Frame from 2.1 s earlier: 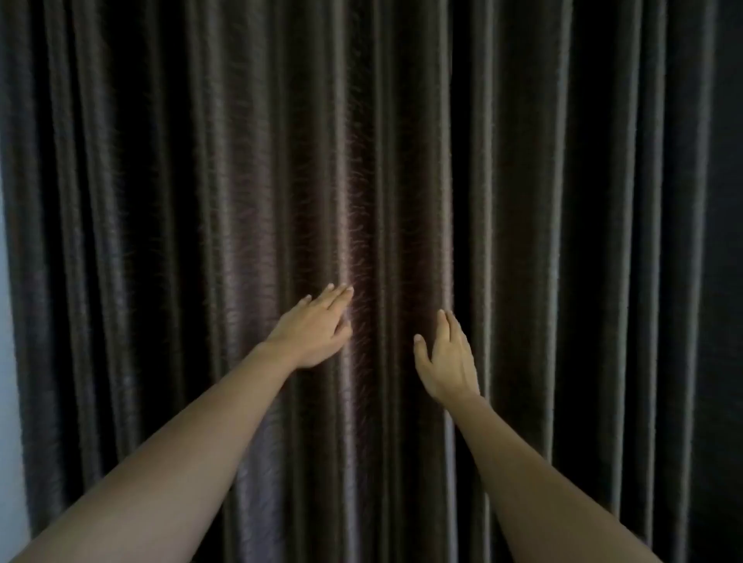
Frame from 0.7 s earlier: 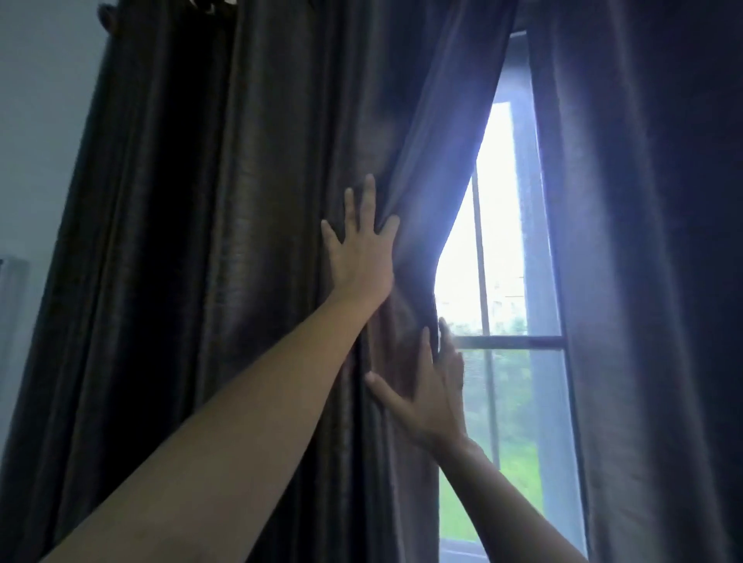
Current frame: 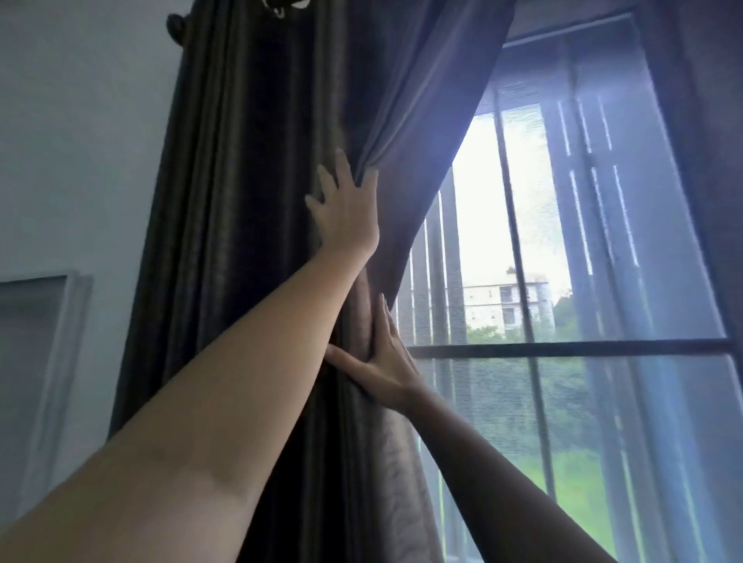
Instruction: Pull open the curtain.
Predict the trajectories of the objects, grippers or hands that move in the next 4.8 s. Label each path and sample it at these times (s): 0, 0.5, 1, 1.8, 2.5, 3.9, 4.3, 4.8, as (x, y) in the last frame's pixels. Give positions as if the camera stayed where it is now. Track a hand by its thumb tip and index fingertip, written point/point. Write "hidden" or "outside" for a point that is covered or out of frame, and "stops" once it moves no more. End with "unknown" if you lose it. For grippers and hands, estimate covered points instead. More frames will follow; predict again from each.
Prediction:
dark brown curtain panel: (290, 267) (245, 267) (243, 302) (210, 307) (204, 318) hidden hidden hidden
dark brown curtain panel: (711, 151) (711, 151) (711, 151) (711, 151) (711, 151) (711, 151) outside outside
left hand: (350, 219)/(361, 168) (243, 243)/(246, 200) (261, 389)/(243, 326) (215, 422)/(194, 371) (209, 446)/(193, 396) outside outside outside
right hand: (310, 350)/(372, 290) (192, 358)/(252, 310) (288, 244)/(317, 237) (163, 201)/(226, 177) (171, 213)/(216, 202) outside outside outside

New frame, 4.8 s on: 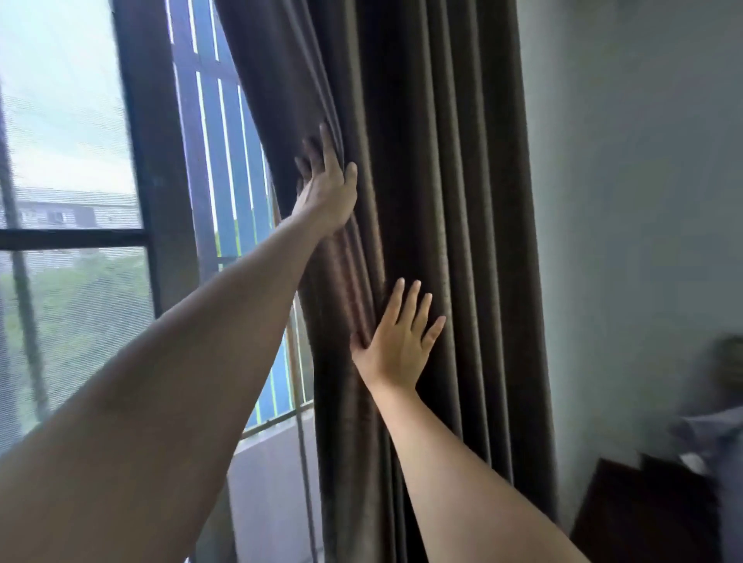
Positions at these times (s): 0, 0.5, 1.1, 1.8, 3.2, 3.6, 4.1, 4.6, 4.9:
dark brown curtain panel: (412, 267) (470, 251) (489, 257) (500, 261) (557, 295) (537, 336) (563, 332) (572, 315) (552, 333)
left hand: (353, 162)/(320, 126) (449, 163)/(428, 140) (480, 169)/(464, 147) (496, 172)/(481, 152) (512, 304)/(492, 274) (498, 396)/(478, 363) (490, 364)/(475, 350) (474, 285)/(460, 280) (473, 352)/(464, 354)
right hand: (360, 328)/(409, 277) (447, 293)/(498, 250) (477, 287)/(525, 255) (501, 270)/(552, 243) (543, 353)/(528, 318) (528, 387)/(519, 369) (536, 340)/(529, 323) (497, 295)/(491, 271) (492, 365)/(483, 353)

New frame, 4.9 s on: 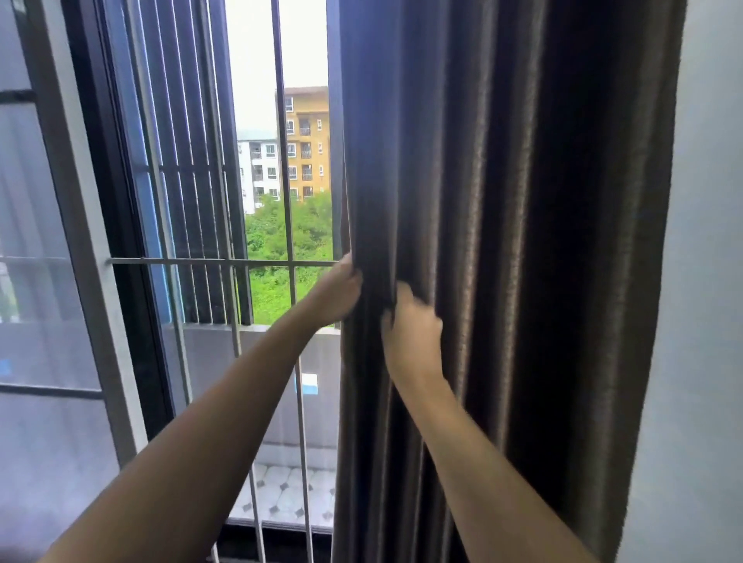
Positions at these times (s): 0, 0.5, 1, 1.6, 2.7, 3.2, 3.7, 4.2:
dark brown curtain panel: (493, 279) (494, 304) (491, 322) (490, 336) (504, 339) (499, 323) (494, 335) (486, 333)
left hand: (356, 271)/(364, 275) (408, 290)/(409, 285) (390, 288)/(391, 276) (412, 297)/(412, 312) (434, 311)/(435, 288) (426, 313)/(418, 280) (432, 305)/(429, 269) (428, 308)/(415, 266)
right hand: (396, 305)/(397, 284) (378, 400)/(379, 366) (403, 355)/(418, 325) (382, 422)/(385, 378) (410, 406)/(408, 375) (464, 319)/(504, 269) (425, 407)/(416, 381) (487, 341)/(534, 301)

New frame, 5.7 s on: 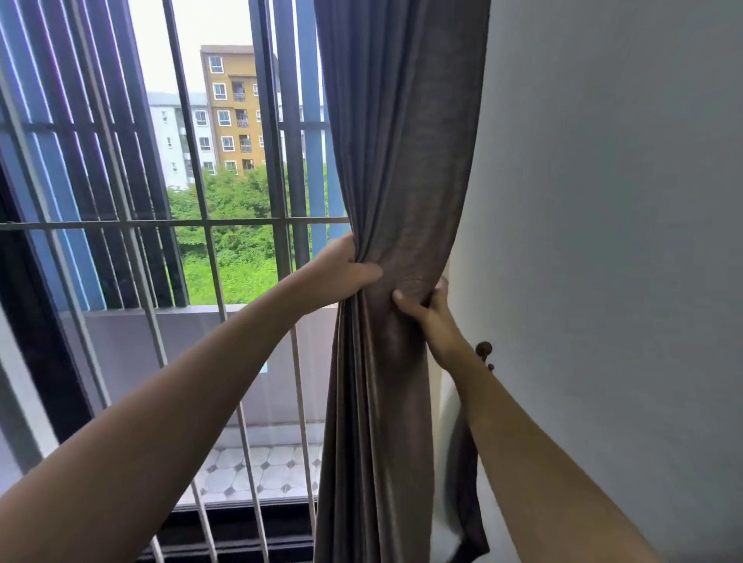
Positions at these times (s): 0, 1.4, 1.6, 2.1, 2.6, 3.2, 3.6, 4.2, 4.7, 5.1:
dark brown curtain panel: (395, 267) (410, 286) (415, 286) (411, 292) (432, 310) (552, 323) (589, 324) (513, 324) (456, 325) (444, 330)
brown fabric curtain tieback: (467, 488) (467, 488) (467, 488) (467, 488) (467, 488) (467, 488) (486, 459) (412, 438) (338, 439) (331, 455)
left hand: (376, 274)/(383, 265) (399, 258)/(368, 226) (408, 265)/(379, 224) (410, 275)/(394, 229) (413, 248)/(405, 247) (464, 391)/(458, 400) (487, 396)/(477, 400) (428, 401)/(412, 403) (366, 390)/(347, 402) (359, 391)/(342, 389)
right hand: (390, 296)/(405, 279) (363, 357)/(394, 320) (346, 348)/(398, 312) (377, 345)/(415, 328) (418, 361)/(440, 343) (535, 343)/(555, 334) (567, 333)/(587, 324) (502, 352)/(512, 345) (451, 370)/(459, 356) (439, 372)/(448, 358)

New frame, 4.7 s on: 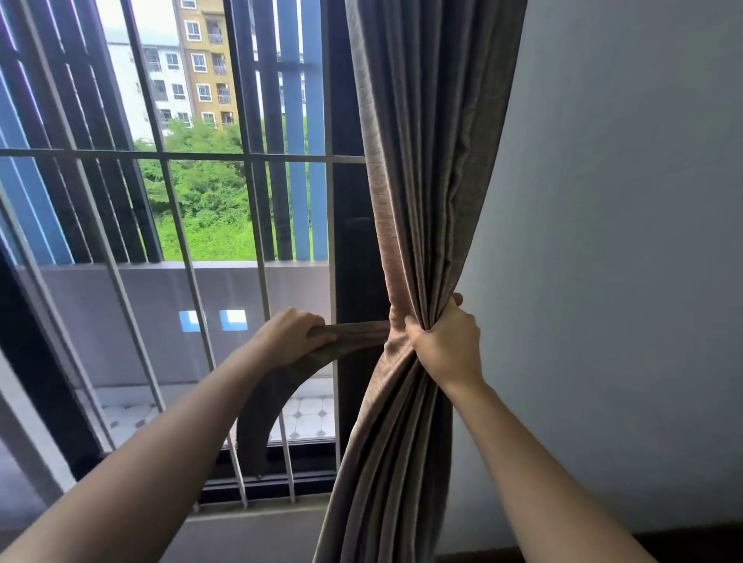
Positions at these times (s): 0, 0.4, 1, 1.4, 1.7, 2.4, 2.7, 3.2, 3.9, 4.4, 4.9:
dark brown curtain panel: (424, 267) (412, 272) (407, 270) (397, 266) (392, 261) (388, 252) (385, 249) (388, 254) (389, 266) (392, 273) (401, 268)
brown fabric curtain tieback: (293, 366) (276, 386) hidden hidden hidden hidden hidden (449, 383) (455, 345) (428, 379) (426, 352)
left hand: (335, 333)/(315, 346) (327, 334)/(310, 332) (404, 356)/(387, 381) (426, 362)/(410, 385) (444, 357)/(435, 385) (440, 369)/(435, 383) (420, 365)/(401, 353) (419, 334)/(378, 332) (401, 332)/(393, 339) (433, 339)/(412, 317) (432, 338)/(420, 318)
right hand: (416, 311)/(425, 299) (404, 313)/(414, 300) (392, 313)/(403, 301) (380, 293)/(397, 295) (377, 285)/(389, 285) (372, 262)/(387, 287) (373, 261)/(383, 281) (372, 267)/(383, 284) (404, 372)/(390, 350) (396, 360)/(390, 344) (384, 363)/(382, 349)

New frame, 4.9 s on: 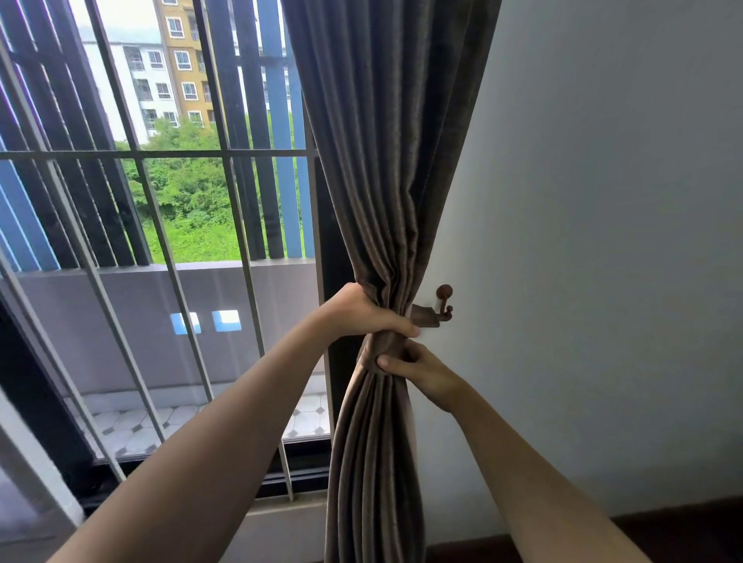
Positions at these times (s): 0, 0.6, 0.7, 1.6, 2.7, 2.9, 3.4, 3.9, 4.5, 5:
dark brown curtain panel: (385, 261) (380, 260) (375, 258) (379, 254) (385, 253) (383, 263) (384, 267) (380, 266) (369, 265) (359, 254)
brown fabric curtain tieback: (387, 348) (387, 348) (383, 345) (373, 352) (375, 343) (359, 346) (381, 359) (381, 357) (375, 343) (372, 338)
left hand: (419, 332)/(407, 311) (372, 347)/(386, 336) (349, 358)/(377, 346) (339, 342)/(336, 351) (348, 330)/(320, 355) (346, 348)/(329, 360) (411, 385)/(403, 403) (398, 389)/(398, 388) (405, 355)/(361, 348) (386, 347)/(351, 347)
right hand: (373, 359)/(371, 344) (371, 358)/(369, 348) (369, 358)/(367, 349) (367, 362)/(365, 350) (372, 345)/(381, 345) (362, 336)/(367, 338) (362, 316)/(387, 323) (363, 320)/(380, 326) (376, 301)/(369, 335) (407, 356)/(395, 371)

